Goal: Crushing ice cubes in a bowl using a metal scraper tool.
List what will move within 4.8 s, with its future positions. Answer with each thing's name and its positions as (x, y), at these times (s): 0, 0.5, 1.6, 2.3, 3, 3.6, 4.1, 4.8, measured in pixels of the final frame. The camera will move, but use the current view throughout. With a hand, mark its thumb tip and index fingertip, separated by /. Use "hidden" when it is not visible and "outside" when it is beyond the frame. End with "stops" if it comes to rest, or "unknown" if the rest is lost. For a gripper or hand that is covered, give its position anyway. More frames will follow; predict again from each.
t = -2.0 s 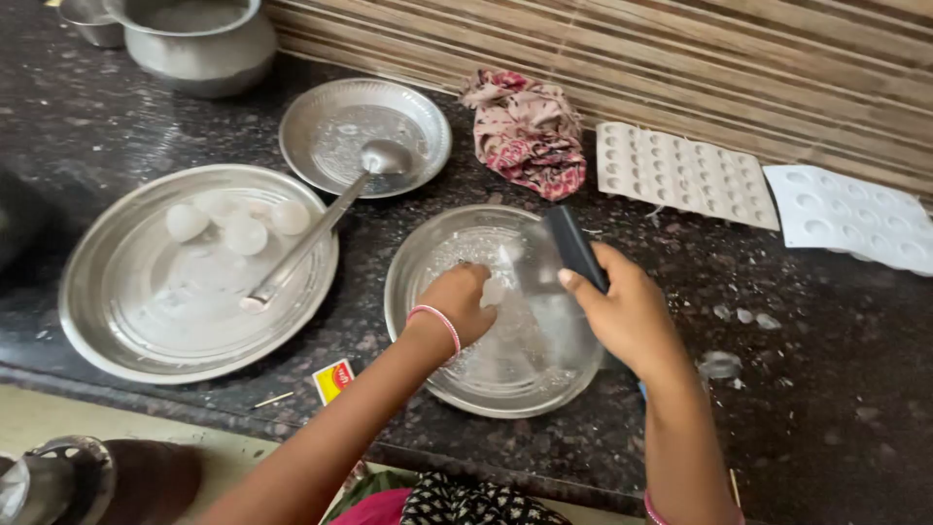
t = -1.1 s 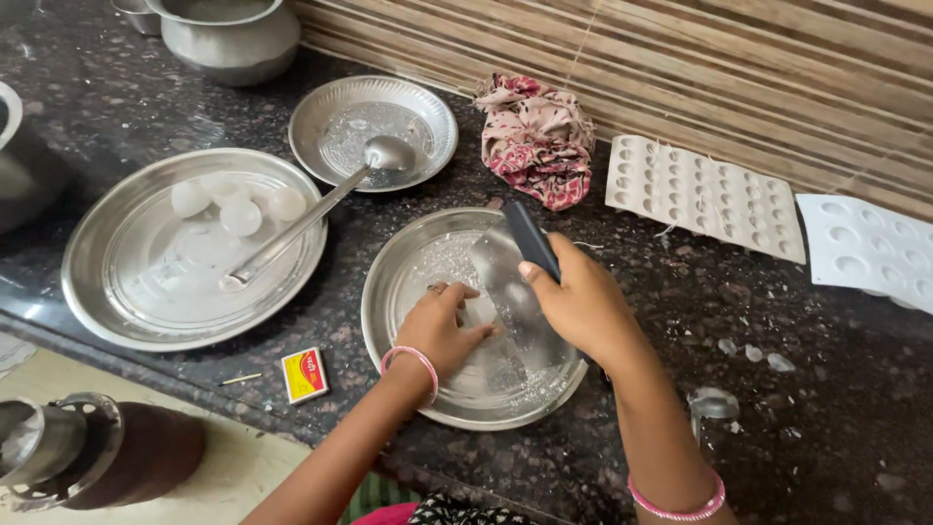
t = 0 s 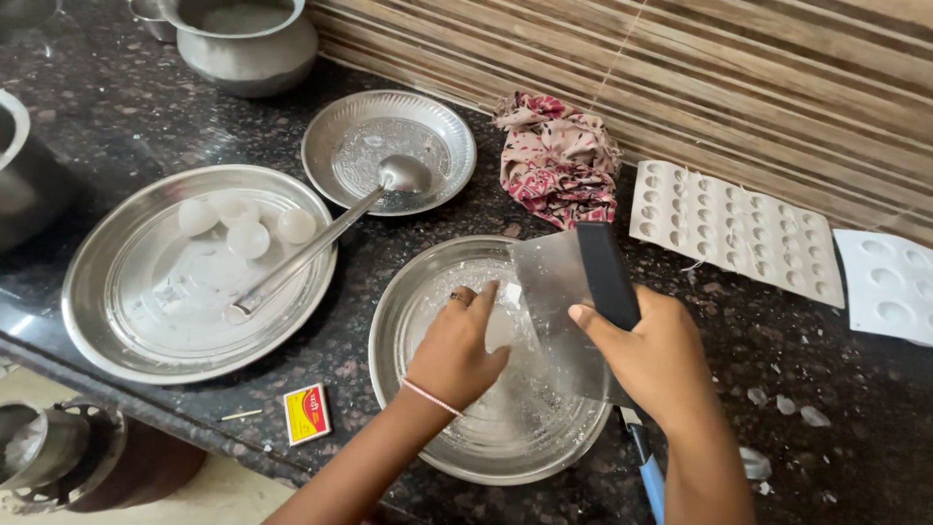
metal scraper with black handle: (574, 309) (554, 320) (536, 333) (527, 322) (511, 313) stops
white ice chunk: (500, 330) (497, 340) (492, 341) (487, 344) (484, 340) (475, 363) stops
left hand: (505, 351)/(498, 281) (497, 347)/(486, 336) (483, 351)/(482, 328) (479, 354)/(478, 327) (475, 356)/(474, 327) (532, 237)/(519, 201) (533, 251)/(522, 260) (537, 248)/(516, 262)
right hand: (575, 310)/(598, 321) (549, 316)/(572, 329) (532, 313)/(553, 327) (520, 303)/(543, 323) (507, 303)/(527, 306) (503, 303)/(521, 309) (502, 310)/(525, 320) (502, 309)/(523, 320)

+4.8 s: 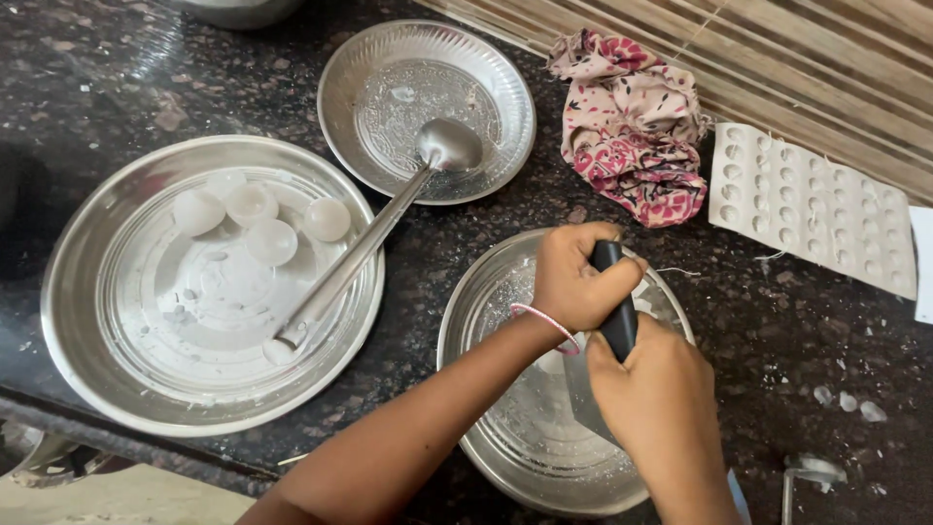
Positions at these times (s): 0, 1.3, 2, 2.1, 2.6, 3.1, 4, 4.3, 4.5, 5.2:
metal scraper with black handle: (604, 335) (591, 339) (605, 355) (624, 370) (714, 394) (692, 397) (646, 361) (587, 393) (581, 391) (579, 382)
white ice chunk: (533, 376) (533, 376) (533, 376) (533, 376) hidden hidden (509, 390) (518, 389) (520, 388) (532, 392)
left hand: (640, 262)/(604, 274) (619, 266)/(589, 281) (625, 264)/(604, 274) (650, 280)/(621, 262) (549, 440)/(539, 401) (558, 430)/(563, 399) (515, 415)/(509, 398) (510, 406)/(510, 398) (512, 406)/(509, 403) (537, 422)/(519, 397)
right hand: (590, 338)/(613, 348) (579, 337)/(600, 343) (596, 345)/(610, 341) (617, 351)/(622, 340) (725, 377)/(732, 391) (694, 383)/(696, 379) (644, 356)/(655, 356) (581, 390)/(605, 385) (572, 389)/(603, 401) (569, 377)/(602, 388)

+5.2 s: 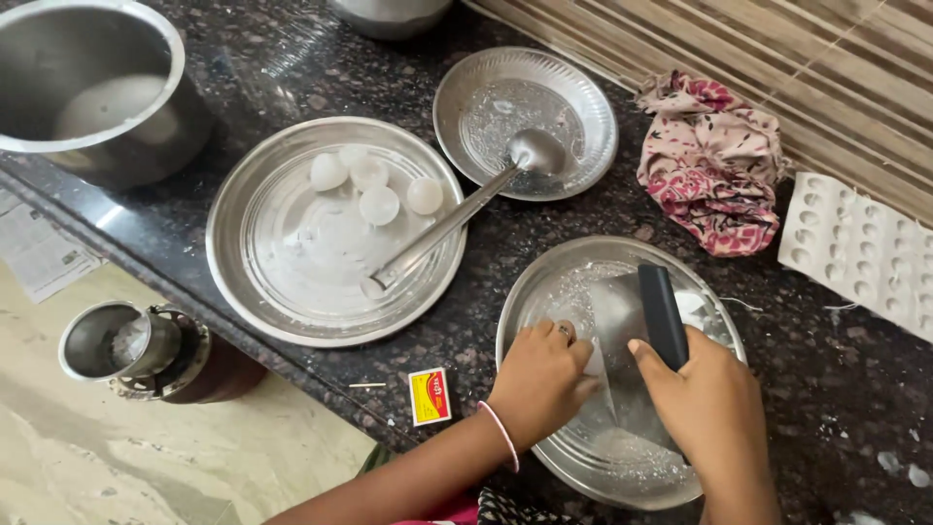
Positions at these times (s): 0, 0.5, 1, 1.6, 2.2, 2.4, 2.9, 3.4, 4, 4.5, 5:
metal scraper with black handle: (641, 354) (665, 363) (646, 353) (643, 348) (654, 342) (653, 338) (642, 325) (631, 327) (768, 383) (828, 427) (732, 406)
white ice chunk: (595, 362) (605, 356) hidden hidden (597, 335) (597, 335) (597, 335) (597, 335) (597, 335) (616, 468) (626, 387)
left hand: (597, 382)/(583, 359) (591, 368)/(592, 345) (580, 358)/(589, 325) (614, 318)/(605, 275) (685, 261)/(722, 267) (684, 262)/(697, 287) (669, 246)/(678, 267) (653, 247)/(662, 266) (621, 371)/(626, 349) (601, 476)/(601, 456) (616, 401)/(622, 377)
right hand: (633, 346)/(662, 364) (661, 354)/(683, 365) (642, 344)/(664, 361) (642, 344)/(661, 357) (642, 340)/(663, 354) (641, 337)/(662, 352) (633, 324)/(650, 328) (630, 332)/(646, 330) (774, 370)/(793, 400) (834, 409)/(844, 434) (734, 399)/(746, 419)

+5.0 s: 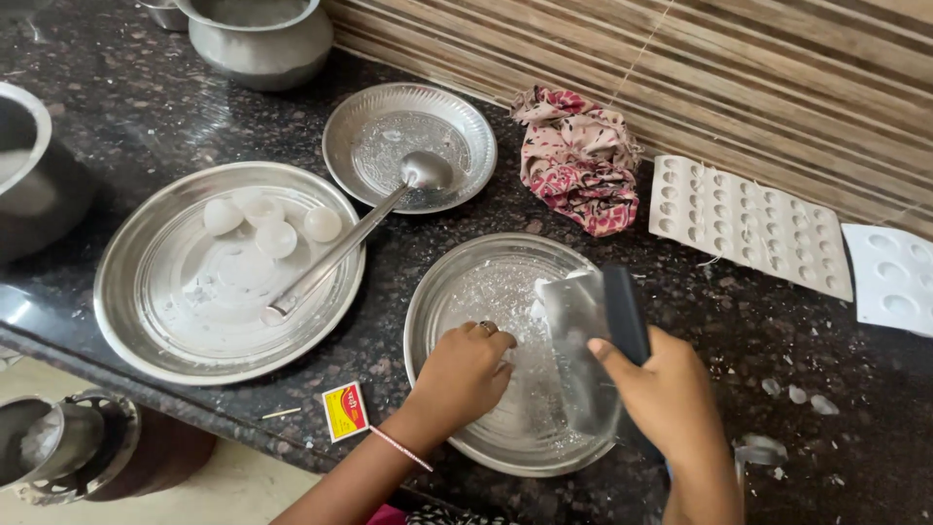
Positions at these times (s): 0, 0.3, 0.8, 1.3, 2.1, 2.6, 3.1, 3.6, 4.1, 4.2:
metal scraper with black handle: (598, 353) (551, 350) (540, 340) (532, 331) (538, 330) (589, 335) (673, 346) (615, 326) (581, 318) (579, 317)
white ice chunk: (509, 354) (507, 354) (503, 354) (501, 352) hidden hidden hidden (535, 336) (533, 322) (530, 320)
left hand: (507, 370)/(509, 348) (507, 370)/(488, 362) (508, 364)/(496, 350) (509, 363)/(495, 346) (552, 265)/(564, 248) (540, 230)/(534, 229) (564, 300)/(552, 288) (514, 340)/(541, 313) (529, 341)/(530, 302) (526, 334)/(519, 302)
right hand: (596, 346)/(613, 363) (548, 343)/(574, 358) (535, 337)/(557, 347) (534, 339)/(555, 341) (531, 337)/(549, 335) (593, 334)/(611, 348) (673, 334)/(689, 357) (616, 322)/(636, 338) (578, 305)/(602, 322) (577, 306)/(601, 322)

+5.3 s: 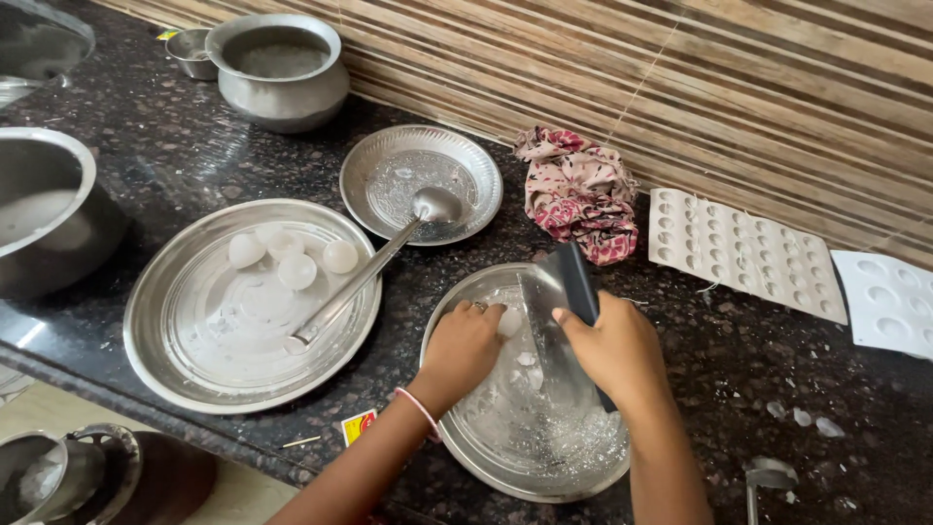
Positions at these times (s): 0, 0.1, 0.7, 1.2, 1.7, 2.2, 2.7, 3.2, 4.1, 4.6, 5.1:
metal scraper with black handle: (564, 324) (560, 321) (541, 309) (544, 322) (556, 323) (548, 320) (557, 336) (563, 359) (567, 358) (547, 396) (589, 381)
white ice chunk: (510, 322) (512, 320) (511, 330) (511, 330) (511, 330) (511, 330) hidden hidden (500, 351) stops
left hand: (499, 338)/(498, 312) (506, 338)/(498, 309) (501, 282)/(496, 261) (568, 254)/(561, 239) (594, 259)/(584, 238) (573, 262)/(572, 244) (581, 259)/(583, 254) (598, 282)/(596, 268) (492, 366)/(504, 343) (489, 354)/(479, 348) (496, 362)/(490, 345)
right hand: (558, 313)/(581, 325) (551, 306)/(575, 319) (533, 298)/(551, 301) (534, 305)/(546, 296) (548, 308)/(561, 300) (540, 305)/(548, 293) (548, 319)/(562, 315) (553, 342)/(564, 343) (567, 355)/(577, 360) (545, 391)/(563, 392) (587, 372)/(604, 370)

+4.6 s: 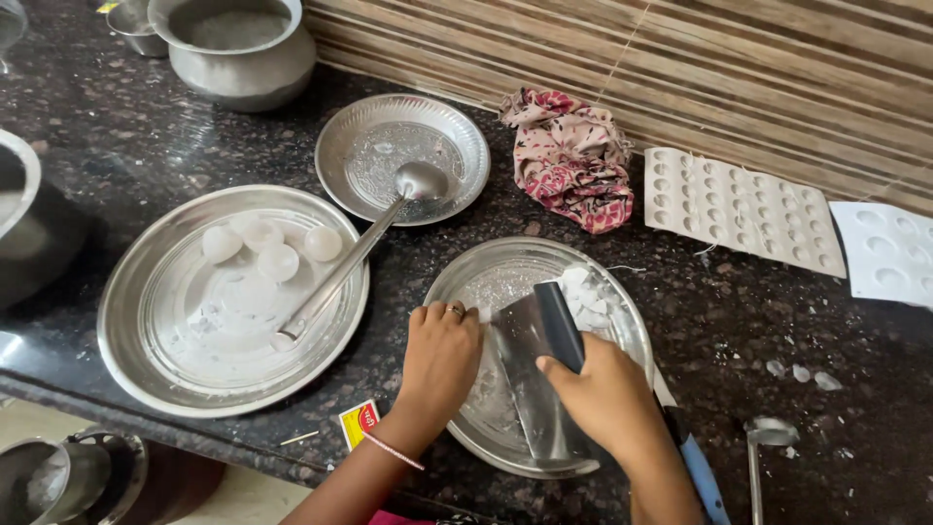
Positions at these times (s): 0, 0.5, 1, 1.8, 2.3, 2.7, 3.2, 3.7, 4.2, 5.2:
metal scraper with black handle: (545, 367) (587, 348) (565, 328) (520, 309) (495, 306) (533, 303) (543, 325) (552, 334) (530, 318) (537, 308)
left hand: (482, 328)/(471, 322) (489, 335)/(482, 318) (486, 337)/(488, 329) (490, 342)/(481, 338) (491, 309)/(486, 302) (483, 257)/(472, 246) (503, 356)/(483, 341) (498, 351)/(498, 337) (488, 291)/(478, 264) (534, 233)/(552, 235)
right hand: (543, 363)/(561, 362) (585, 340)/(602, 336) (556, 324)/(572, 325) (523, 313)/(545, 313) (512, 322)/(519, 317) (536, 308)/(553, 304) (536, 321)/(561, 330) (541, 327)/(566, 339) (529, 325)/(551, 326) (534, 318)/(552, 317)

